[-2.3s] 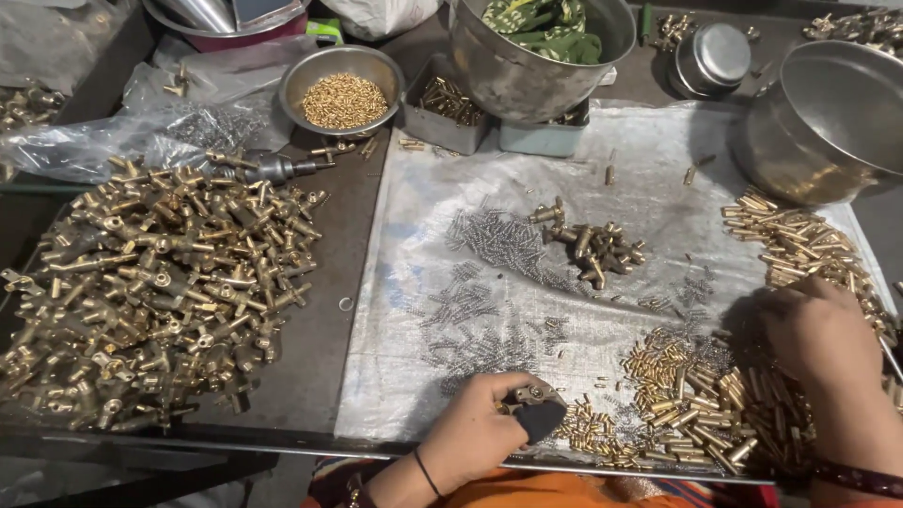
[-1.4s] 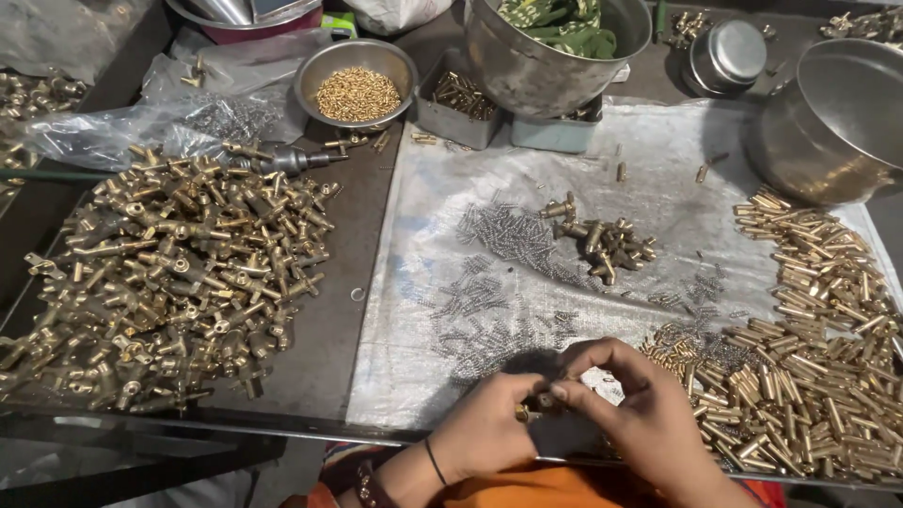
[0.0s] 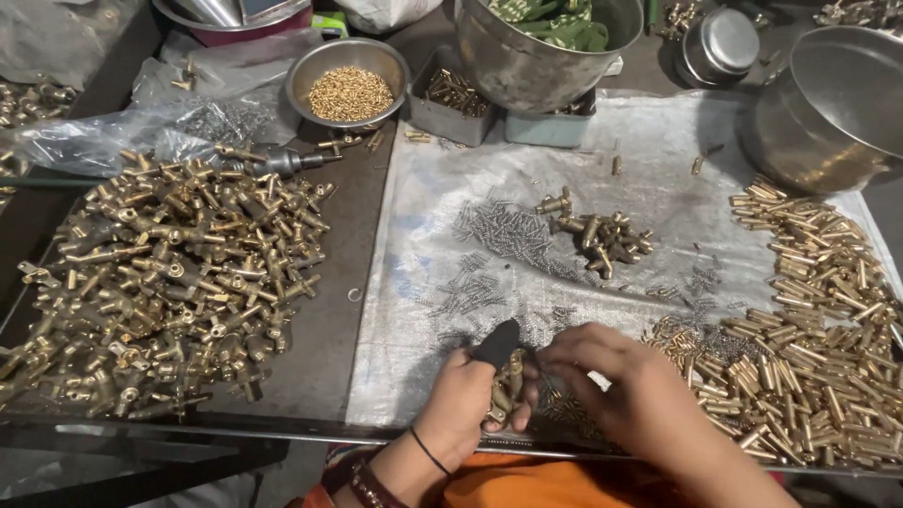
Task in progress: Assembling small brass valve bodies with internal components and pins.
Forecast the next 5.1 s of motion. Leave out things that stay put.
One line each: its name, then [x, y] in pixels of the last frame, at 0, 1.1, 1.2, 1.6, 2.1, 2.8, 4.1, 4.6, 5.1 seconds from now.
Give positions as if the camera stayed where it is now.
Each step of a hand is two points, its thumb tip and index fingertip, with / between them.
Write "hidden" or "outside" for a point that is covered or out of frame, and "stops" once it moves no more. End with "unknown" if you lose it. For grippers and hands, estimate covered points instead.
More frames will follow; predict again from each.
brass valve body: [508, 381] [506, 391] [504, 391] [505, 395] [504, 400] hidden hidden hidden hidden
brass valve body: hidden hidden hidden hidden hidden hidden [507, 360] [519, 378] [514, 365]
left hand: [506, 331]/[529, 375] [510, 351]/[520, 364] [511, 348]/[521, 364] [512, 354]/[522, 368] [523, 345]/[529, 375] [287, 265]/[258, 228] [538, 383]/[540, 369] [536, 395]/[538, 379] [531, 388]/[540, 370]
right hand: [564, 373]/[552, 353] [528, 398]/[537, 382] [528, 397]/[536, 381] [527, 397]/[536, 383] [537, 398]/[540, 384] [622, 345]/[619, 320] [531, 351]/[523, 336] [554, 383]/[557, 367] [633, 359]/[628, 299]

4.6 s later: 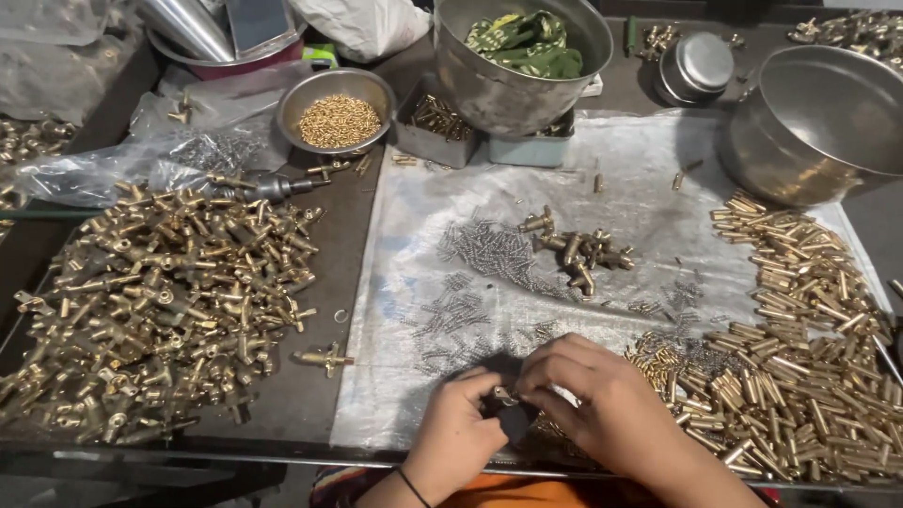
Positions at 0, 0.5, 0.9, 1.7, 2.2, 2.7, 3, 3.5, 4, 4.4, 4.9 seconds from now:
brass valve body: [501, 397] [497, 383] [520, 401] [512, 413] [495, 406] [486, 396] [484, 394] [487, 395] [489, 404] [489, 407] [487, 414]
left hand: [518, 414]/[520, 397] [514, 406]/[523, 387] [516, 436]/[535, 396] [539, 437]/[538, 435] [501, 382]/[518, 405] [480, 353]/[505, 402] [477, 353]/[499, 403] [475, 366]/[495, 390] [480, 375]/[499, 393] [483, 375]/[502, 388] [488, 376]/[503, 393]
right hand: [530, 402]/[532, 386] [612, 375]/[603, 316] [698, 338]/[702, 323] [537, 409]/[535, 391] [581, 398]/[569, 376] [587, 408]/[570, 384] [573, 402]/[575, 374] [512, 408]/[512, 389] [504, 408]/[503, 392] [500, 414]/[502, 398] [503, 415]/[507, 399]

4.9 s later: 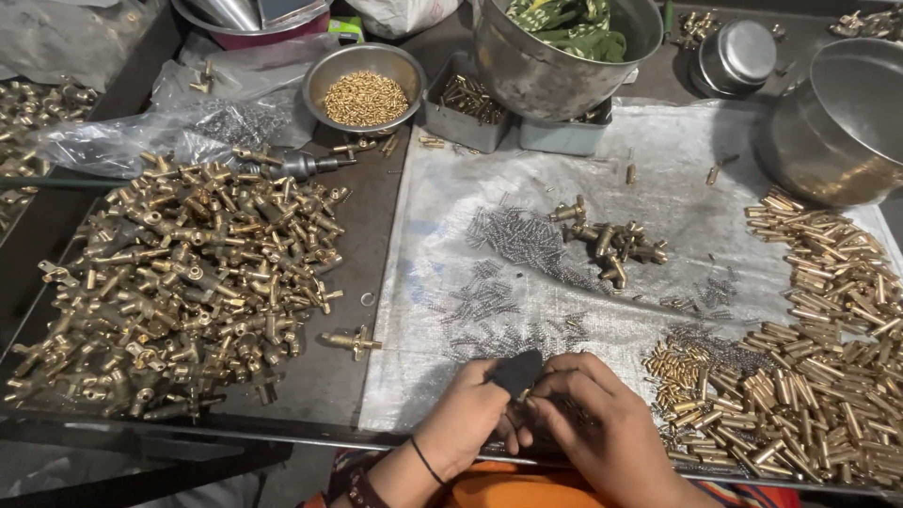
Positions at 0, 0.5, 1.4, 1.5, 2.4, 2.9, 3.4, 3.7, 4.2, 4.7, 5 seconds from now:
brass valve body: [518, 405] [516, 388] [514, 391] [506, 369] [505, 373] [534, 408] [554, 405] [546, 403] stops
small brass pin: hidden hidden hidden hidden [581, 358] [599, 350] [523, 148] stops
left hand: [521, 367]/[534, 385] [509, 360]/[529, 378] [510, 351]/[532, 359] [494, 342]/[515, 359] [484, 334]/[518, 370] [523, 354]/[551, 401] [552, 390]/[559, 400] [536, 390]/[561, 399] [544, 435]/[569, 415] [555, 424]/[568, 411] [557, 427]/[572, 417]
right hand: [539, 407]/[544, 392] [535, 415]/[540, 392] [526, 401]/[530, 372] [527, 397]/[536, 373] [583, 374]/[593, 359] [588, 375]/[577, 357] [708, 272]/[702, 246] [791, 337]/[791, 315] [639, 368]/[628, 341] [576, 380]/[569, 368] [570, 389]/[564, 377]

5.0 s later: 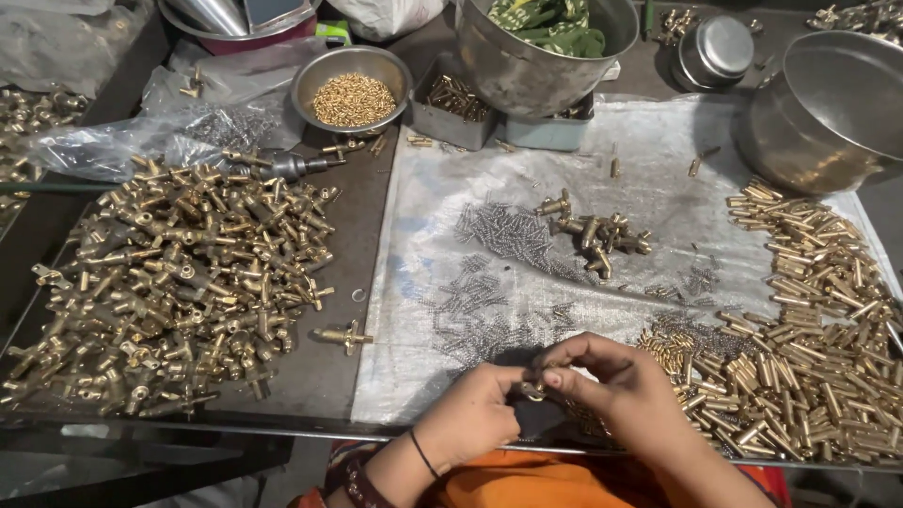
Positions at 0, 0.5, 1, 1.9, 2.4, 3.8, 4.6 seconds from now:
brass valve body: [532, 389] [510, 390] [503, 382] [504, 394] hidden hidden hidden
brass valve body: [600, 264] [600, 264] [600, 264] [600, 264] [573, 287] [522, 377] [519, 380]
left hand: [543, 416]/[557, 407] [518, 360]/[529, 391] [500, 342]/[519, 387] [504, 361]/[519, 379] [524, 379]/[543, 351] [536, 405]/[543, 392] [538, 400]/[542, 391]
right hand: [554, 379]/[549, 368] [602, 337]/[597, 321] [564, 357]/[560, 347] [533, 387]/[533, 366] [572, 300]/[569, 272] [546, 375]/[539, 358] [552, 382]/[549, 365]

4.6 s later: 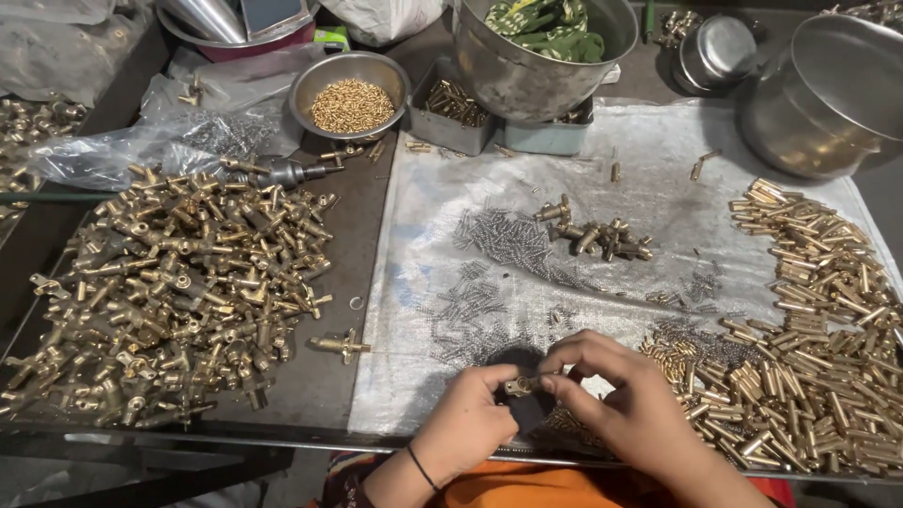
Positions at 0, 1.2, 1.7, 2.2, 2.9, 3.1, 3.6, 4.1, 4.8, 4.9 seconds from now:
brass valve body: [519, 387] [523, 396] [512, 380] [530, 388] [516, 402] [509, 397] [500, 388] [494, 385] [499, 392] [500, 391]
left hand: [538, 407]/[542, 398] [535, 411]/[543, 386] [540, 391]/[546, 382] [532, 419]/[551, 391] [528, 394]/[540, 409] [515, 376]/[531, 395] [502, 351]/[520, 392] [493, 339]/[517, 387] [490, 357]/[511, 383] [493, 363]/[512, 379]
right hand: [552, 390]/[548, 373] [558, 411]/[534, 385] [778, 313]/[786, 297] [596, 359]/[585, 345] [570, 371]/[564, 352] [604, 352]/[602, 336] [589, 388]/[574, 369] [610, 408]/[592, 381] [523, 398]/[527, 383] [522, 396]/[526, 381]

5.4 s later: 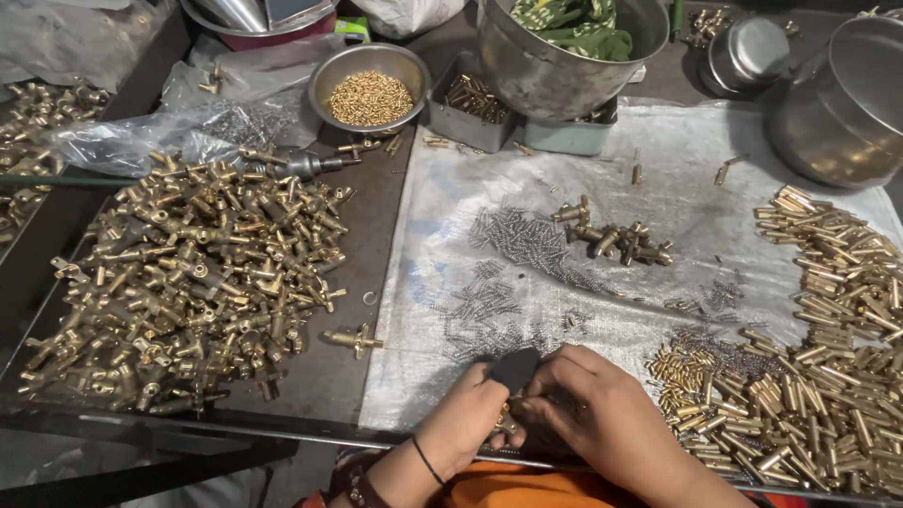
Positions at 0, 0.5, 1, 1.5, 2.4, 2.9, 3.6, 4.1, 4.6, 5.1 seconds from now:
brass valve body: [512, 408] [507, 418] [511, 425] [510, 429] hidden hidden hidden hidden hidden hidden
brass valve body: [659, 254] [651, 252] [652, 263] [677, 289] [535, 381] [525, 378] [538, 398] [535, 402] [520, 400] [508, 388]
brass valve body: hidden hidden [641, 258] [660, 279] stops
left hand: [518, 369]/[533, 394] [522, 380]/[538, 397] [537, 373]/[545, 401] [537, 384]/[549, 401] [546, 404]/[551, 381] [547, 401]/[555, 385] [542, 425]/[558, 414] [558, 428]/[558, 424] [528, 371]/[541, 394] [508, 349]/[528, 381]
right hand: [534, 411]/[541, 392] [646, 273]/[660, 247] [654, 269]/[662, 256] [661, 286]/[674, 278] [574, 359]/[571, 338] [705, 322]/[702, 297] [576, 400]/[561, 383] [565, 411]/[553, 394] [599, 413]/[575, 385] [554, 391]/[548, 374]

